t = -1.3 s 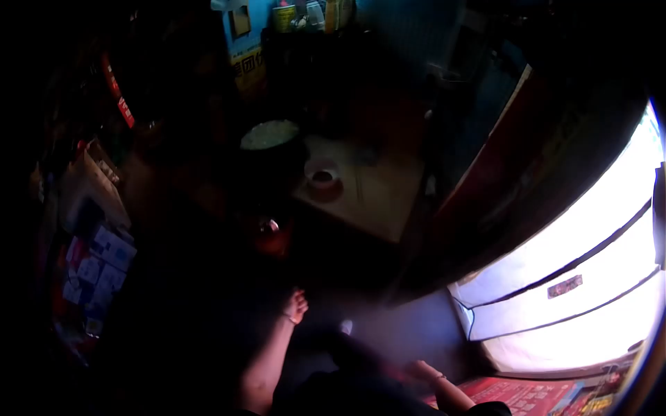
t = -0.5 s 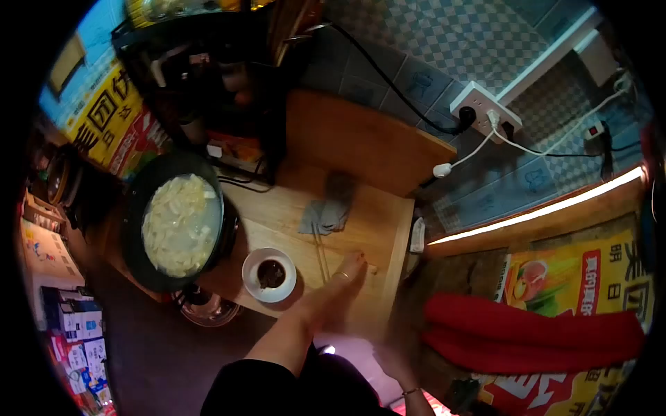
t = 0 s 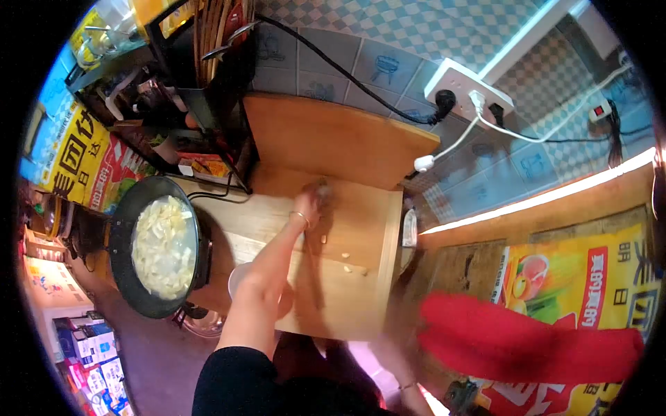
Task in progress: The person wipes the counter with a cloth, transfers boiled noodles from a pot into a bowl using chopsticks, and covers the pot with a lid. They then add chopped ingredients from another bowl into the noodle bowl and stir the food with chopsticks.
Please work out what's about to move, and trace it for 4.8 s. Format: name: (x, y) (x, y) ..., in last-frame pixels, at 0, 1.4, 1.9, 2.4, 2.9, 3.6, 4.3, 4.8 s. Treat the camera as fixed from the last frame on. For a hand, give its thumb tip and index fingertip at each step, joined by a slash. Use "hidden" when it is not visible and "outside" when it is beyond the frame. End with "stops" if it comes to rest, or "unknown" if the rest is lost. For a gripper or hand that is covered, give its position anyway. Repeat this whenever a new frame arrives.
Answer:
grey-blue cloth: (321, 196) (280, 364) (281, 191) stops
white bowl: (248, 285) (248, 285) (248, 285) (253, 288) (227, 327) (148, 369) (139, 357) (137, 361)
pair of wooden chopsticks: (313, 265) (313, 265) (313, 265) (312, 269) (201, 257) (152, 264) (163, 238) (173, 226)
left hand: (322, 193)/(320, 184) (278, 411)/(266, 392) (234, 367)/(229, 358) (254, 306)/(251, 295) (225, 342)/(225, 328) (154, 380)/(154, 369) (146, 372)/(147, 361) (146, 376)/(146, 362)
right hand: (370, 346)/(372, 340) (274, 384)/(264, 383) (305, 281)/(307, 273) (298, 290)/(297, 287) (168, 273)/(164, 272) (135, 279)/(133, 276) (136, 247)/(140, 246) (146, 226)/(151, 233)

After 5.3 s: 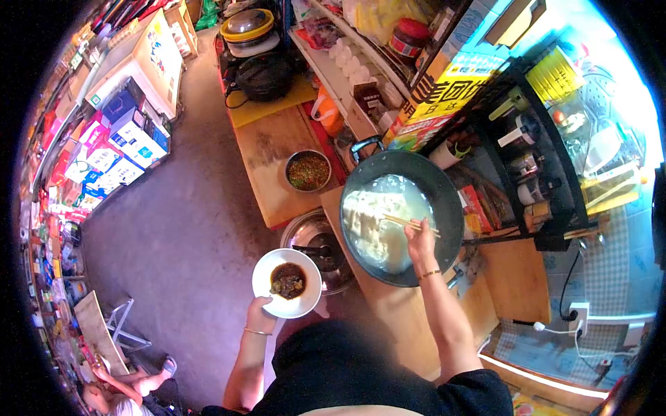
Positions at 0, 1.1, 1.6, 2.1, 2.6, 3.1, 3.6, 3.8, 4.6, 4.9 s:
white bowl: (286, 283) (291, 271) (302, 271) (303, 264) (302, 262) (308, 250) (309, 251) (309, 252) (314, 249) (314, 248)
pair of wooden chopsticks: (411, 225) (420, 239) (431, 247) (413, 231) (412, 238) (409, 238) (436, 234) (446, 226) (436, 230) (379, 259)
wide boiled noodles: (375, 216) (383, 231) (381, 221) (369, 221) (374, 217) (382, 226) (396, 222) (403, 219) (397, 216) (342, 239)
left hand: (269, 299)/(277, 284) (271, 279)/(278, 267) (283, 281)/(284, 263) (283, 276)/(288, 264) (283, 273)/(287, 262) (288, 256)/(288, 240) (289, 247)/(293, 237) stops
right hand: (428, 219)/(415, 221) (458, 261)/(444, 259) (444, 251)/(439, 250) (427, 221)/(414, 227) (429, 229)/(418, 233) (439, 247)/(430, 249) (471, 256)/(459, 255) (482, 257)/(470, 256) (478, 265)/(461, 264) (406, 271)/(387, 271)

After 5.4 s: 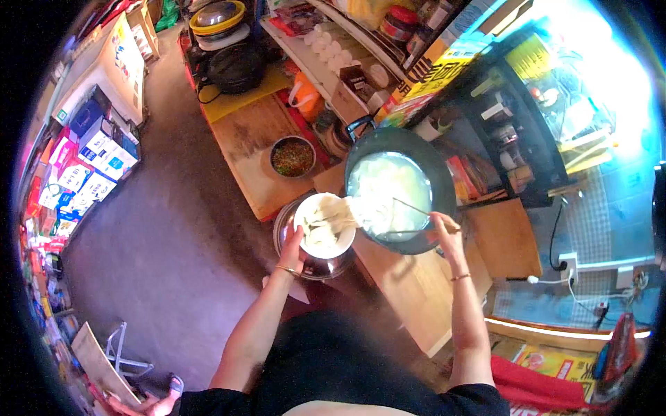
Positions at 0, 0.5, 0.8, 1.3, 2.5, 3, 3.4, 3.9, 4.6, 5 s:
white bowl: (325, 226) (325, 226) (325, 227) (325, 226) (326, 230) (322, 234) (308, 226) (319, 232) (323, 221) (320, 226)
pair of wooden chopsticks: (424, 220) (404, 200) (405, 206) (400, 200) (392, 223) (374, 214) (339, 239) (414, 223) (379, 205) (332, 234)
wide boiled noodles: (329, 223) (333, 220) (335, 218) (340, 214) (328, 228) (326, 227) (317, 223) (324, 228) (328, 216) (324, 223)
left hand: (301, 226)/(302, 215) (298, 228)/(300, 223) (299, 230)/(299, 221) (302, 227)/(302, 218) (300, 232)/(302, 221) (297, 232)/(296, 223) (282, 228)/(287, 219) (292, 233)/(298, 224) (298, 220)/(301, 214) (296, 224)/(298, 215)
right hand: (438, 217)/(431, 216) (425, 191)/(414, 196) (426, 202)/(416, 205) (435, 202)/(427, 205) (418, 247)/(412, 244) (412, 221)/(397, 220) (382, 235)/(366, 238) (435, 220)/(428, 220) (419, 208)/(408, 210) (363, 232)/(356, 236)

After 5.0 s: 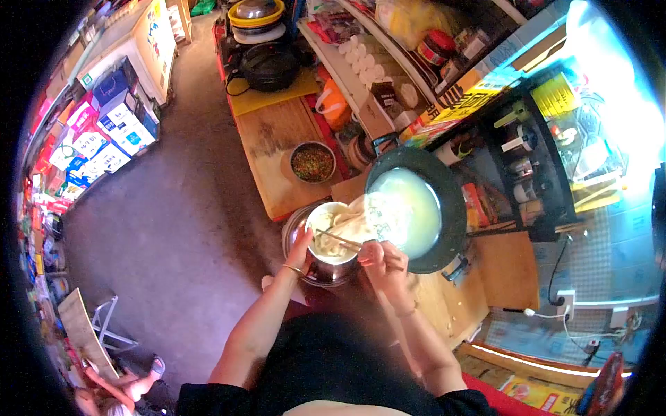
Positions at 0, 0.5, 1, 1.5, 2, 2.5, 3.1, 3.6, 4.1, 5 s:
pair of wooden chopsticks: (349, 242) (377, 232) (384, 227) (334, 255) (381, 233) (399, 225) (393, 238) (391, 238) (399, 221) (448, 239)
wide boiled noodles: (340, 231) (334, 230) (337, 225) (327, 232) (332, 235) (343, 226) (331, 227) (326, 232) (334, 229) (332, 237)
left hand: (311, 228)/(313, 219) (307, 229)/(310, 222) (308, 228)/(309, 219) (297, 233)/(303, 226) (301, 235)/(308, 228) (307, 231)/(316, 223) (300, 231)/(307, 224) (295, 231)/(305, 225) (299, 235)/(305, 231) (303, 234)/(314, 227)
right hand: (379, 245)/(371, 247) (382, 254)/(379, 244) (420, 235)/(409, 236) (361, 259)/(357, 259) (390, 247)/(388, 244) (434, 234)/(423, 236) (440, 241)/(421, 247) (412, 259)/(408, 257) (434, 235)/(421, 234) (470, 233)/(461, 236)

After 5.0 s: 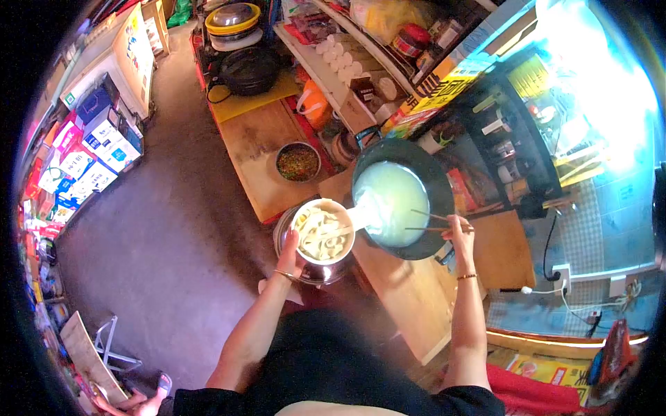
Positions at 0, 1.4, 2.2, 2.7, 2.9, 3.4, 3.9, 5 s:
pair of wooden chopsticks: (437, 223) (409, 202) (393, 227) (396, 216) (392, 232) (390, 236) (400, 209) (422, 245)
right hand: (459, 215)/(450, 219) (448, 208)/(441, 212) (420, 228)/(404, 229) (438, 226)/(424, 229) (434, 234)/(416, 237) (414, 238)/(403, 239) (449, 225)/(438, 230) (455, 242)/(439, 247)

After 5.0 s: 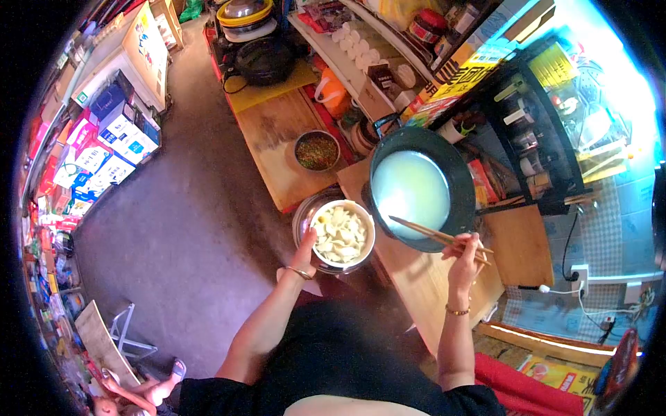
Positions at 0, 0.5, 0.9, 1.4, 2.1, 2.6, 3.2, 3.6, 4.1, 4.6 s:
white bowl: (342, 234) (345, 237) (348, 248) (364, 260) (418, 271) (425, 270) (429, 267) stops
pair of wooden chopsticks: (440, 238) (426, 274) (402, 268) (436, 260) (428, 193) (430, 198) (490, 235) (473, 291) (475, 307) (478, 313)
steel pot lid with black handle: (314, 213) (314, 213) (314, 213) (314, 213) (314, 213) (314, 213) (341, 228) (343, 236) (339, 224) (470, 211)
wide boiled noodles: (341, 234) (344, 237) (347, 248) (362, 260) (417, 273) (424, 271) (428, 268) stops
left hand: (313, 229)/(323, 224) (312, 237)/(326, 232) (313, 247)/(322, 240) (334, 249)/(340, 243) (406, 269)/(405, 263) (413, 266)/(408, 265) (327, 245)/(326, 233) (329, 246)/(323, 234) (294, 238)/(291, 226) (453, 187)/(447, 170)
right hand: (474, 236)/(458, 241) (453, 270)/(437, 272) (440, 272)/(423, 272) (466, 255)/(450, 258) (445, 189)/(434, 192) (449, 189)/(441, 194) (519, 250)/(510, 248) (493, 312)/(483, 306) (494, 322)/(486, 319) (492, 326)/(485, 322)

